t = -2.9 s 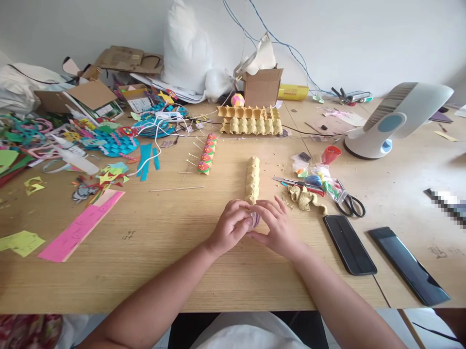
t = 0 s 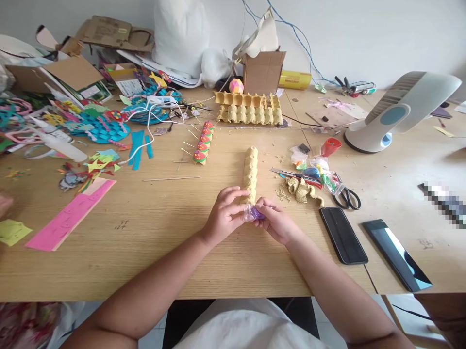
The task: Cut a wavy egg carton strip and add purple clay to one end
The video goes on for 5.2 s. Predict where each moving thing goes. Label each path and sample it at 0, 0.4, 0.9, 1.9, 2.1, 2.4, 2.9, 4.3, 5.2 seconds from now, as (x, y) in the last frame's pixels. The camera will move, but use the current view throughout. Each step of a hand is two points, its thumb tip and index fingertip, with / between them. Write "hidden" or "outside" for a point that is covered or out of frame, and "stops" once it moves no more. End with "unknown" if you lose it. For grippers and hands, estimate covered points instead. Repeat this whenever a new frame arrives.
small bag of purple clay: (255, 213) (259, 209) (259, 209) (260, 203) (259, 205) (260, 207) (255, 212) (281, 202) (284, 204)
small piece of purple clay: hidden hidden hidden (240, 190) (238, 188) (240, 191) (243, 192) (245, 197) (257, 207)
left hand: (250, 213)/(252, 209) (250, 212)/(253, 207) (248, 211)/(249, 211) (249, 215)/(241, 188) (248, 210)/(239, 186) (248, 208)/(241, 190) (249, 210)/(245, 191) (237, 199)/(246, 196) (250, 212)/(251, 200)
right hand: (255, 204)/(260, 212) (252, 205)/(256, 204) (251, 210)/(253, 207) (260, 201)/(258, 198) (259, 202)/(256, 199) (260, 199)/(259, 204) (251, 207)/(253, 209) (270, 194)/(267, 185) (259, 202)/(256, 212)

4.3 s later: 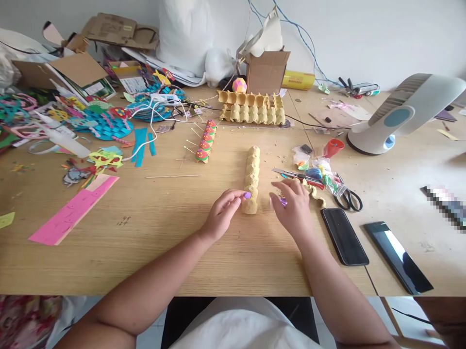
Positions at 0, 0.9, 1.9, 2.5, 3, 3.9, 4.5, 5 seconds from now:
small piece of purple clay: (248, 196) (259, 206) (254, 208) stops
left hand: (239, 197)/(248, 195) (252, 210)/(253, 199) (254, 213)/(255, 205) (253, 210)/(254, 205) (253, 212)/(253, 210) (252, 210)/(253, 207) (250, 208)/(250, 207) (250, 208)/(249, 210)
right hand: (272, 193)/(270, 184) (261, 200)/(258, 211) (254, 205)/(261, 221) (250, 209)/(250, 212) (251, 208)/(252, 218) (250, 208)/(254, 217) (252, 206)/(252, 213) (251, 205)/(253, 219)

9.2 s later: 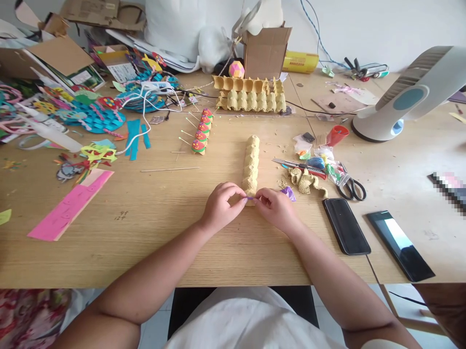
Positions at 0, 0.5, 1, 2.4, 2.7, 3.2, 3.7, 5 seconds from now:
left hand: (244, 197)/(245, 198) (245, 197)/(245, 200) (243, 196)/(240, 191) (248, 194)/(239, 190) (245, 189)/(239, 188) (248, 194)/(239, 188) (244, 191)/(237, 187) (249, 194)/(236, 192)
right hand: (255, 200)/(256, 202) (254, 200)/(257, 205) (254, 202)/(257, 202) (255, 191)/(265, 197) (257, 190)/(267, 196) (257, 190)/(266, 197) (260, 188)/(261, 187) (253, 196)/(257, 188)

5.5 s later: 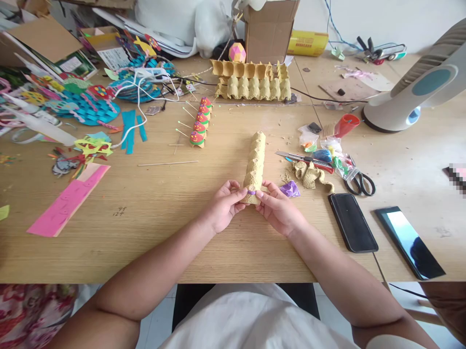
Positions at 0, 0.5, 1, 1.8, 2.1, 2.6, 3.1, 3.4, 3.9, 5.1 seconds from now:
left hand: (249, 189)/(236, 188) (246, 186)/(239, 185) (249, 190)/(238, 185) (251, 193)/(239, 185) (253, 193)/(241, 187) (253, 192)/(250, 185) stops
right hand: (257, 192)/(260, 184) (260, 189)/(262, 181) (256, 193)/(261, 182) (258, 192)/(259, 183) (255, 194)/(259, 183) (257, 192)/(259, 182) (256, 194)/(256, 183) (253, 197)/(252, 183) stops

